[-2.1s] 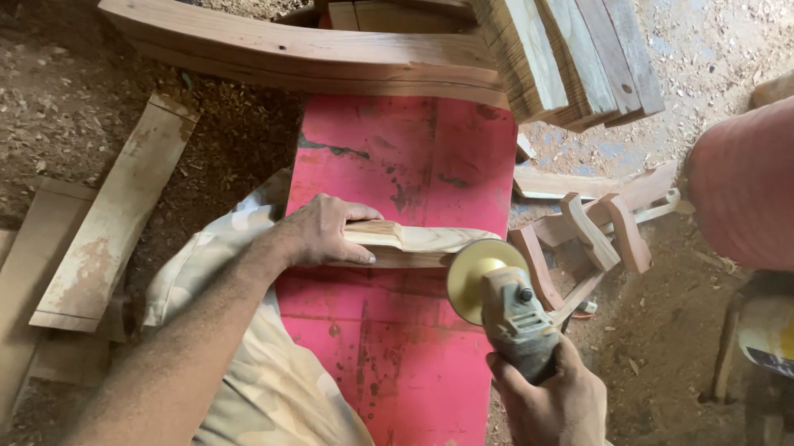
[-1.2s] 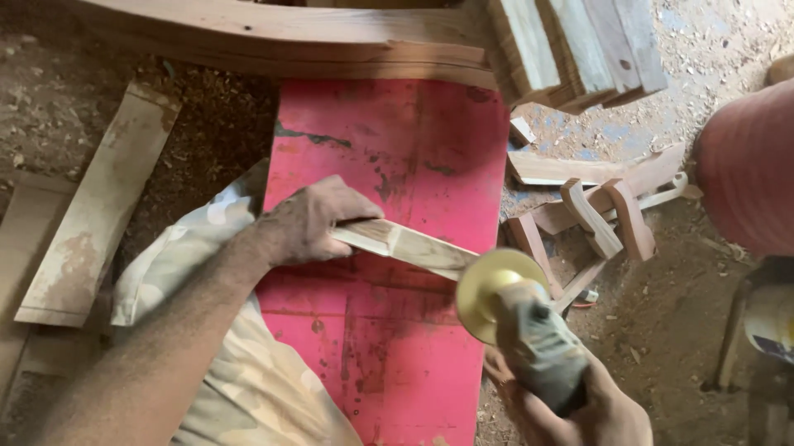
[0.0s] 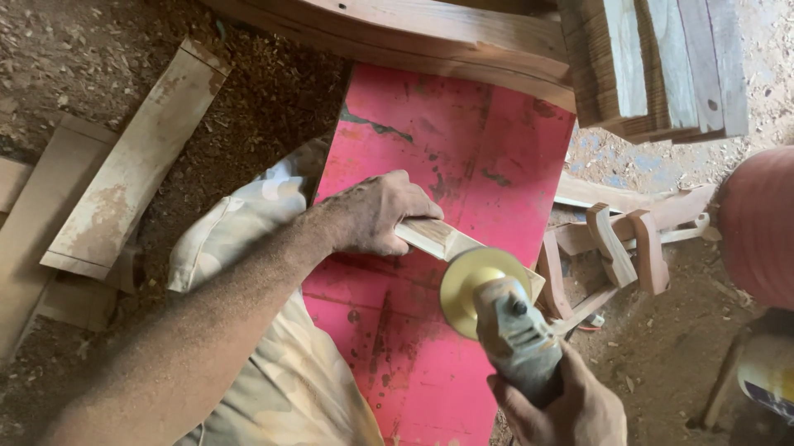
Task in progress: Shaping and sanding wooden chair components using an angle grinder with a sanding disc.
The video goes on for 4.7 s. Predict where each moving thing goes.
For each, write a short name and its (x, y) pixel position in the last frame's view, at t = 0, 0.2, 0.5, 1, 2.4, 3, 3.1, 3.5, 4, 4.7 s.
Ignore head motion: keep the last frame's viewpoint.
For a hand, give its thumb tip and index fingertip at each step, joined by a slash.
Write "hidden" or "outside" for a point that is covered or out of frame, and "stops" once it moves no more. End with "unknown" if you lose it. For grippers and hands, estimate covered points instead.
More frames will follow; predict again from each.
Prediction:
pale curved wooden chair part: (449, 248) (452, 248) (461, 240) (461, 257) (449, 263) (453, 262) (454, 262) (461, 257) (469, 252) (526, 260)
angle grinder with yellow sanding disc: (515, 332) (530, 365) (599, 389) (553, 352) (524, 330) (529, 339) (537, 349) (612, 401) (677, 421) (656, 422)
left hand: (400, 246)/(436, 218) (402, 245)/(436, 220) (414, 243)/(451, 236) (398, 225)/(432, 210) (397, 237)/(428, 229) (400, 237)/(435, 223) (399, 236)/(436, 221) (415, 249)/(446, 219) (449, 273)/(473, 231) (533, 263)/(539, 255)
right hand: (494, 380)/(543, 331) (516, 412)/(556, 361) (581, 443)/(593, 400) (527, 395)/(571, 352) (501, 370)/(547, 336) (505, 381)/(546, 336) (513, 388)/(553, 342) outside/(614, 413) outside/(653, 429) outside/(615, 416)

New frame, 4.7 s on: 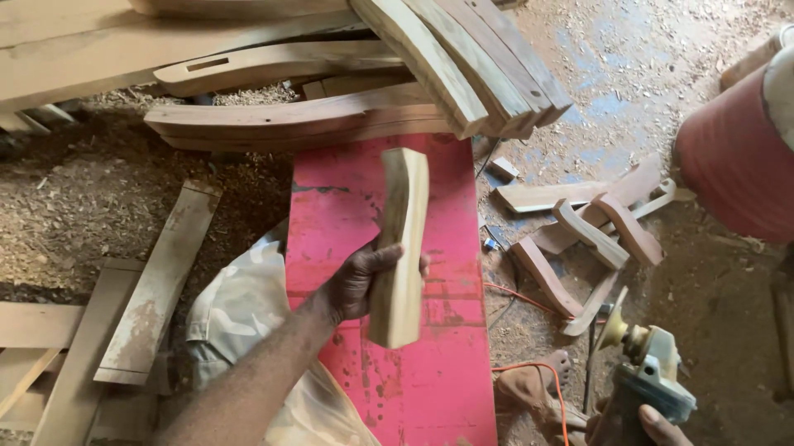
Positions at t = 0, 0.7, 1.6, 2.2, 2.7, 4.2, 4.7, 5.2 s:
pale curved wooden chair part: (401, 248) (364, 248) (347, 241) (350, 242) stops
angle grinder with yellow sanding disc: (650, 382) (512, 307) (408, 250) (449, 312) (485, 369) (401, 239) (409, 263) (449, 309)
left hand: (396, 246)/(418, 243) (321, 208)/(323, 172) (316, 208)/(325, 171) (314, 212)/(321, 175) (317, 204)/(323, 175) (309, 210)/(322, 177) (306, 210)/(322, 178) (303, 206)/(319, 177)
right hand: (647, 410)/(617, 392) (507, 352)/(508, 319) (396, 292)/(413, 242) (439, 353)/(453, 318) (478, 411)/(490, 370) (388, 284)/(402, 249) (399, 306)/(415, 267) (439, 353)/(456, 312)

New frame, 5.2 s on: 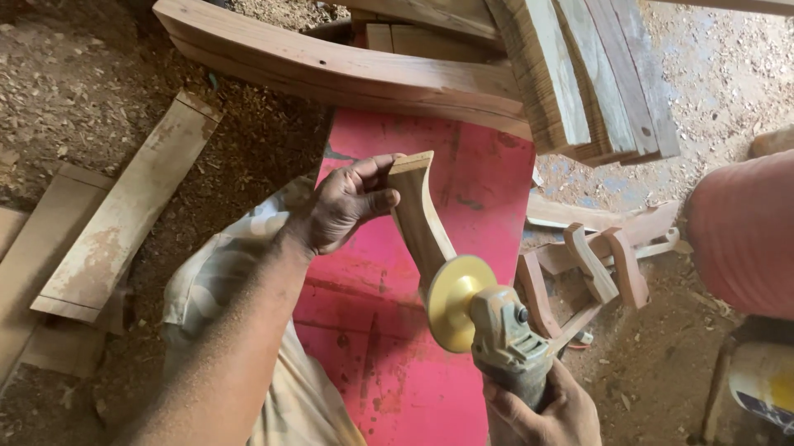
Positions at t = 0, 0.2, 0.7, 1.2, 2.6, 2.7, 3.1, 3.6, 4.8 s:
pale curved wooden chair part: (428, 239) (428, 241) (427, 239) (450, 248) (519, 295) (532, 311) (532, 311) (453, 258) (425, 230)
angle grinder with yellow sanding disc: (509, 343) (516, 366) (540, 412) (657, 422) (670, 416) (674, 410) (697, 428) (550, 327) (449, 274)
left hand: (392, 197)/(407, 160) (392, 196)/(406, 158) (386, 186)/(396, 161) (495, 427)/(497, 399) (476, 297)/(488, 275) (516, 407)/(510, 373) outside/(542, 440) (374, 242)/(394, 197) (360, 235)/(392, 216)
right hand: (495, 391)/(510, 344) (502, 412)/(517, 367) outside/(542, 418) (652, 444)/(620, 429) (683, 434)/(640, 403) (687, 423)/(648, 395) (698, 417)/(671, 399) (530, 366)/(557, 343) (436, 314)/(470, 266)

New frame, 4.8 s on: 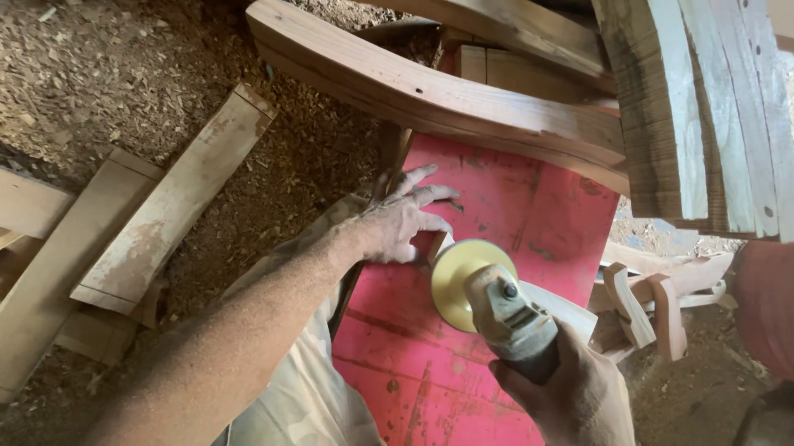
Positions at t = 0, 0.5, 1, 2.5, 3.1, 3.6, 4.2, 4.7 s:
pale curved wooden chair part: (515, 291) (520, 291) (548, 296) (548, 297) (522, 287) (544, 292) (568, 300) (579, 305)
angle grinder with yellow sanding disc: (510, 320) (550, 352) (591, 391) (543, 343) (514, 319) (570, 357) (621, 399) (660, 418)
left hand: (409, 254)/(447, 239) (404, 252)/(447, 235) (412, 253)/(450, 232) (413, 270)/(446, 248) (404, 264)/(441, 249) (407, 263)/(443, 247) (409, 259)/(446, 240) (413, 260)/(447, 240)
right hand: (492, 363)/(532, 314) (529, 396)/(573, 351) (567, 434)/(612, 394) (538, 395)/(567, 333) (505, 370)/(541, 315) (556, 409)/(595, 360) (599, 442)/(643, 409) outside/(662, 421)

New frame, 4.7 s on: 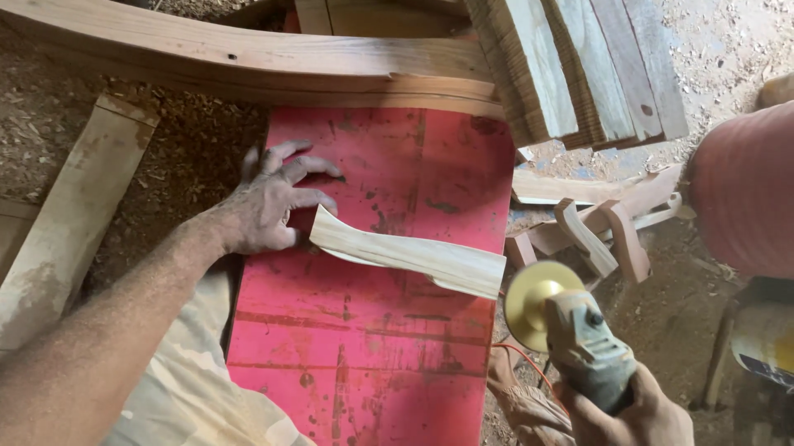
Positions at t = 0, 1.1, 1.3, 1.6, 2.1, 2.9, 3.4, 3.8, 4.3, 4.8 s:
pale curved wooden chair part: (407, 255) (406, 256) (397, 253) (391, 253) (401, 252) (372, 199) (376, 232) (372, 240) (349, 234) (349, 233)
angle grinder with yellow sanding disc: (587, 347) (373, 275) (408, 282) (478, 299) (560, 319) (610, 343) (579, 332) (461, 316) (387, 268) (380, 261)
left hand: (299, 243)/(330, 214) (283, 243)/(330, 217) (289, 248)/(329, 220) (294, 249)/(329, 215) (298, 240)/(329, 212) (253, 197)/(257, 206) (287, 229)/(297, 179) (291, 246)/(308, 192) (291, 253)/(307, 197) (288, 251)/(306, 199)
right hand: (557, 394)/(592, 349) (364, 330)/(403, 265) (395, 339)/(429, 281) (458, 344)/(501, 288) (535, 365)/(580, 335) (584, 387)/(594, 356) (556, 378)/(583, 339) (441, 366)/(489, 297) (374, 321)/(412, 258) (365, 316)/(404, 254)

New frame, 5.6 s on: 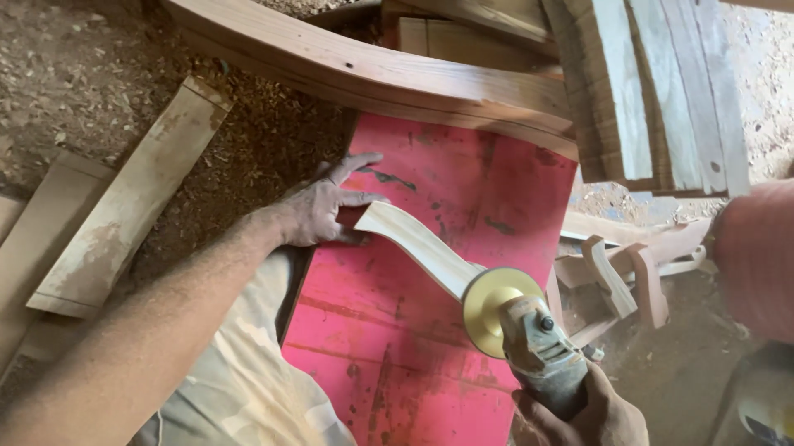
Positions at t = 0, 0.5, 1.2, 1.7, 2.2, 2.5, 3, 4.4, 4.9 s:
pale curved wooden chair part: (437, 258) (444, 262) (435, 256) (431, 254) (426, 253) (437, 258) (470, 271) (474, 279) (499, 288)
angle grinder with yellow sanding disc: (541, 351) (600, 396) (519, 328) (417, 257) (502, 322) (553, 371) (687, 435) (626, 436) (577, 408)
left hand: (365, 250)/(386, 204) (374, 245)/(387, 199) (363, 244)/(382, 199) (355, 244)/(385, 203) (360, 246)/(382, 200) (362, 243)/(381, 197) (426, 332)/(441, 277) (523, 312)/(530, 288) (534, 324)/(546, 301)
right hand: (518, 395)/(565, 354) (574, 431)/(608, 401) (497, 369)/(538, 323) (404, 310)/(443, 257) (479, 367)/(521, 319) (527, 409)/(571, 376) outside/(659, 436) (644, 445)/(598, 427) (595, 412)/(552, 411)

